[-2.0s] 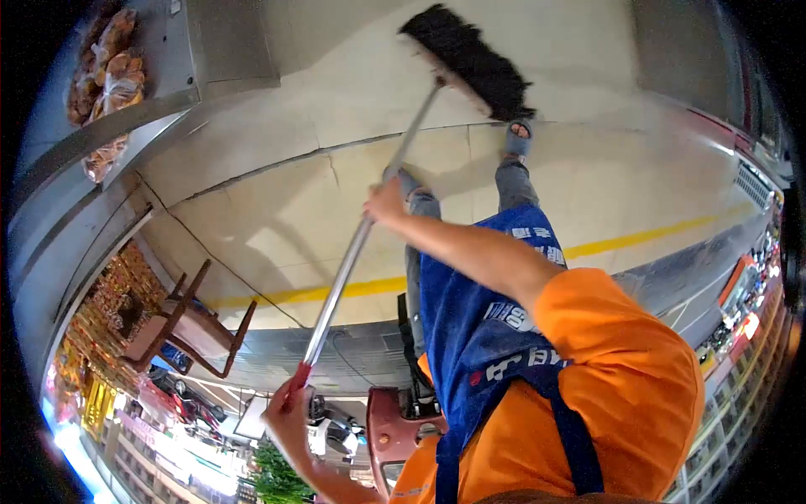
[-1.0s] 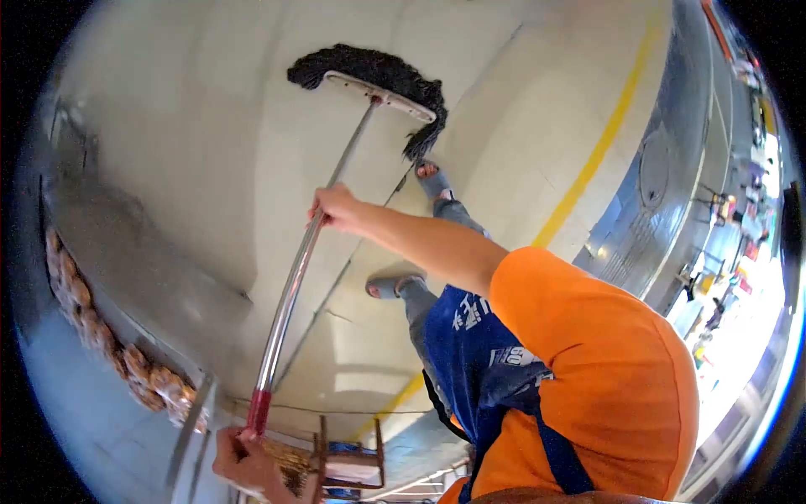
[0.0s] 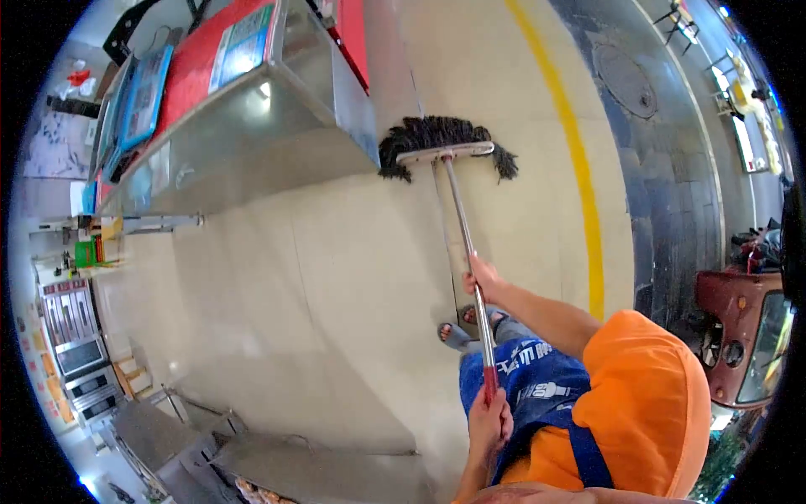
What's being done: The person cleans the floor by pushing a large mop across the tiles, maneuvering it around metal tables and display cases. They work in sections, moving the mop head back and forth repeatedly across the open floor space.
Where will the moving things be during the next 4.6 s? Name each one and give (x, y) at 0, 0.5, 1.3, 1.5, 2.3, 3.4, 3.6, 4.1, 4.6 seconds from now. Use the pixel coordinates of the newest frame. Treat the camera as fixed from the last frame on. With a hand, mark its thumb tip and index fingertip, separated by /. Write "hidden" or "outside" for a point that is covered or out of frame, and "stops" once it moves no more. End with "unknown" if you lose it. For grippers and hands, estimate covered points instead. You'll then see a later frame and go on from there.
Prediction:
black string mop with metal pole and red grip: (463, 227) (467, 188) outside outside outside outside outside outside outside
left hand: (502, 391)/(503, 386) (498, 374)/(498, 372) (445, 3)/(445, 10) outside outside outside outside outside outside
right hand: (472, 253)/(465, 266) (466, 208)/(456, 227) (427, 35)/(424, 46) (419, 30)/(418, 32) outside outside outside outside outside

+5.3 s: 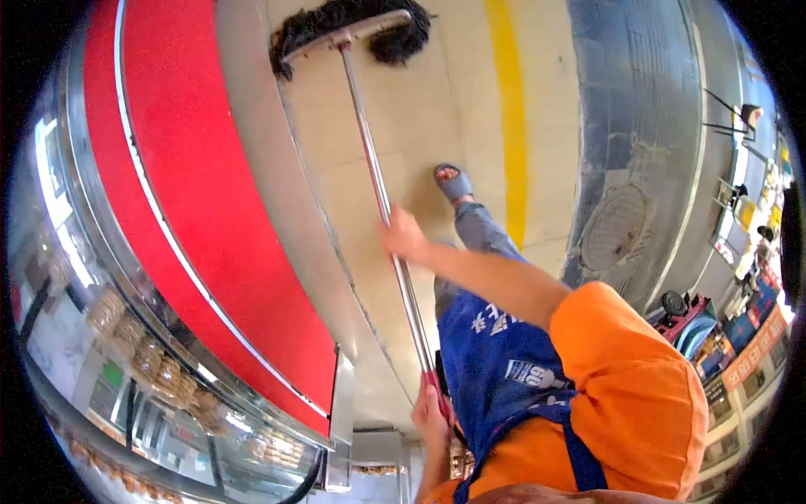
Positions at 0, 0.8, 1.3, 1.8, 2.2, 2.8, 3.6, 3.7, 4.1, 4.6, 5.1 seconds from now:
black string mop with metal pole and red grip: (373, 157) (449, 191) (470, 183) (533, 79) (417, 233) (368, 162) (391, 339) (390, 331) (469, 279) (537, 253) (429, 367)
left hand: (430, 388)/(433, 376) (449, 385)/(459, 382) (433, 418)/(446, 414) (510, 253)/(527, 256) (432, 447)/(448, 443) (434, 363)/(448, 364) (382, 483)/(392, 481) (369, 480)/(379, 480) (415, 445)/(418, 425) (515, 373)/(517, 376) (420, 464)/(427, 463)
right hand: (381, 224)/(390, 218) (443, 246)/(453, 239) (446, 271)/(452, 270) (509, 95)/(515, 102) (419, 325)/(433, 304) (407, 187)/(406, 176) (386, 397)/(391, 390) (383, 390)/(388, 385) (440, 291)/(440, 300) (518, 229)/(523, 223) (424, 386)/(427, 384)

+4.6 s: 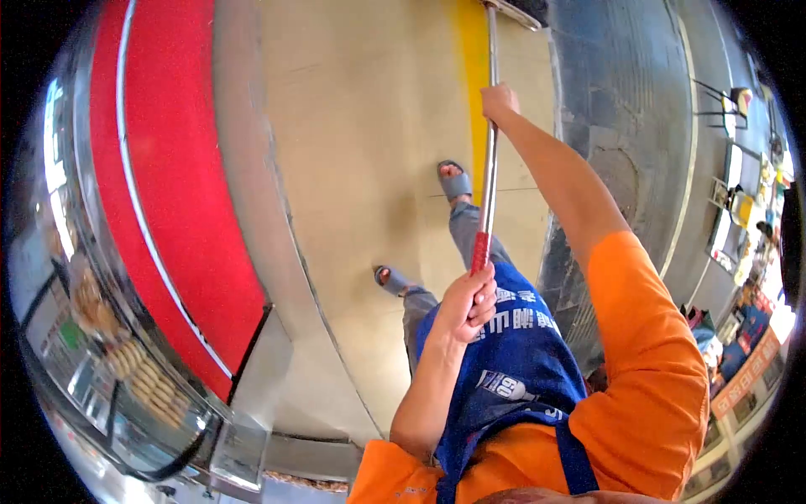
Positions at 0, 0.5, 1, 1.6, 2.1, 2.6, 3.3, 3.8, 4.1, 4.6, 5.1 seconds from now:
black string mop with metal pole and red grip: (494, 78) (359, 313) (352, 321) (490, 234) (432, 325) (469, 260) (444, 318) (397, 366) (410, 349) (442, 316) (423, 350)
left hand: (482, 268)/(487, 280) (342, 471)/(354, 471) (311, 476)/(323, 475) (476, 372)/(483, 372) (402, 482)/(421, 482) (430, 426)/(458, 412) (428, 414)/(429, 416) (395, 483)/(402, 479) (402, 453)/(412, 445) (439, 407)/(447, 409) (450, 464)/(457, 464)
right hand: (477, 99)/(484, 98) (354, 350)/(361, 350) (335, 375)/(336, 379) (475, 211)/(478, 218) (415, 386)/(417, 389) (437, 287)/(441, 289) (432, 303)/(447, 306) (393, 411)/(396, 412) (408, 365)/(410, 368) (442, 290)/(445, 287) (429, 386)/(436, 382)

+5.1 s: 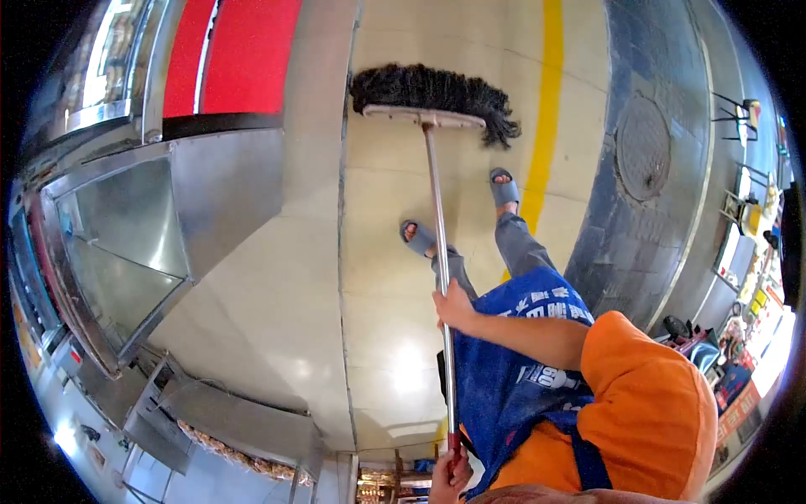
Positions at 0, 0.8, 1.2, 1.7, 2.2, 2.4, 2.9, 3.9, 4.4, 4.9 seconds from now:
black string mop with metal pole and red grip: (438, 214) (497, 198) (549, 187) (607, 112) (528, 191) (551, 163) (573, 166) (395, 238) (378, 282) (387, 289)
left hand: (451, 452)/(463, 454) (462, 436)/(464, 417) (509, 413)/(499, 399) (590, 253)/(591, 253) (474, 422)/(494, 419) (514, 386)/(528, 384) (495, 364)/(499, 362) (364, 402)/(391, 396) (345, 450)/(355, 445) (278, 451)/(287, 449)
right hand: (434, 293)/(445, 292) (466, 256)/(477, 250) (512, 241)/(514, 244) (569, 127)/(569, 131) (505, 253)/(509, 253) (517, 213)/(517, 215) (513, 183)/(513, 190) (380, 257)/(387, 254) (362, 339)/(370, 328) (343, 348)/(343, 349)

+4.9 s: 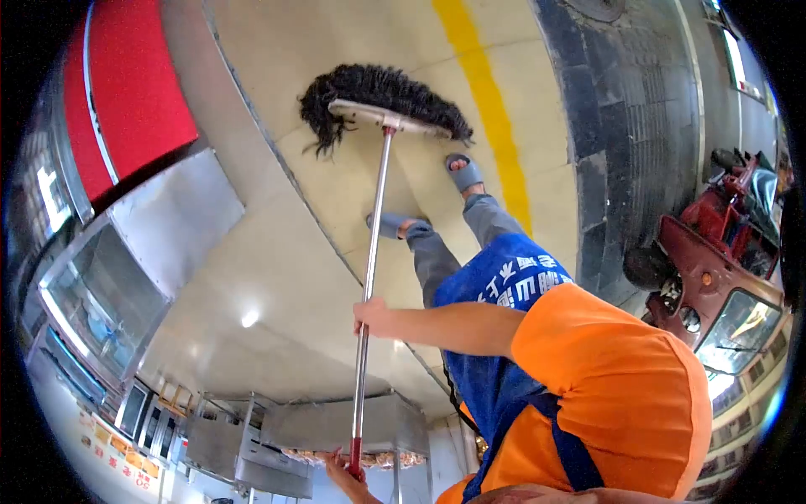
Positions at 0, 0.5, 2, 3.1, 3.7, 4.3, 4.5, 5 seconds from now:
black string mop with metal pole and red grip: (377, 220) (488, 47) (417, 260) (477, 243) (469, 249) (427, 368) (427, 355) (408, 337)
left hand: (325, 453)/(341, 448) (495, 242)/(524, 240) (394, 400)/(405, 389) (451, 423)/(470, 413) (469, 371)/(479, 366) (448, 459)/(459, 455) (451, 449)/(460, 444) (451, 412)/(460, 402)
right hand: (357, 310)/(359, 311) (472, 61)/(481, 71) (410, 244)/(413, 246) (461, 296)/(466, 293) (471, 211)/(473, 212) (439, 390)/(443, 383) (437, 381)/(442, 376) (420, 314)/(423, 309)

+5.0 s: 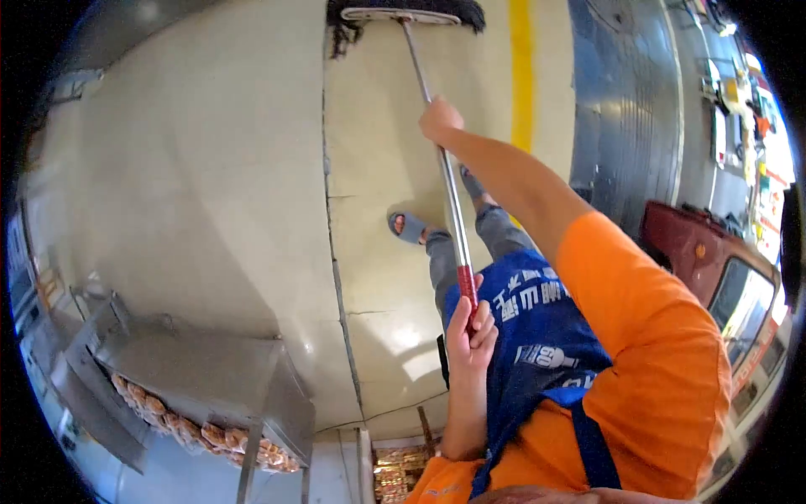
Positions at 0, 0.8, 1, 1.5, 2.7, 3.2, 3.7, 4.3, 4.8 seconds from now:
black string mop with metal pole and red grip: (424, 91) (447, 189) (533, 128) (552, 110) (410, 286) (406, 356) (503, 235) (504, 289) (490, 298)
left hand: (459, 305)/(479, 285) (377, 438)/(383, 437) (500, 323)/(494, 322) (563, 287)/(559, 297) (464, 431)/(466, 435) (398, 499)/(410, 495) (464, 390)/(466, 379) (466, 442)/(473, 443) (465, 463)/(476, 456)
right hand: (429, 120)/(434, 118) (422, 262)/(424, 264) (498, 164)/(499, 171) (520, 131)/(519, 141) (437, 283)/(438, 277) (406, 398)/(411, 388) (469, 224)/(473, 223) (475, 342)/(486, 332) (472, 359)/(475, 357)

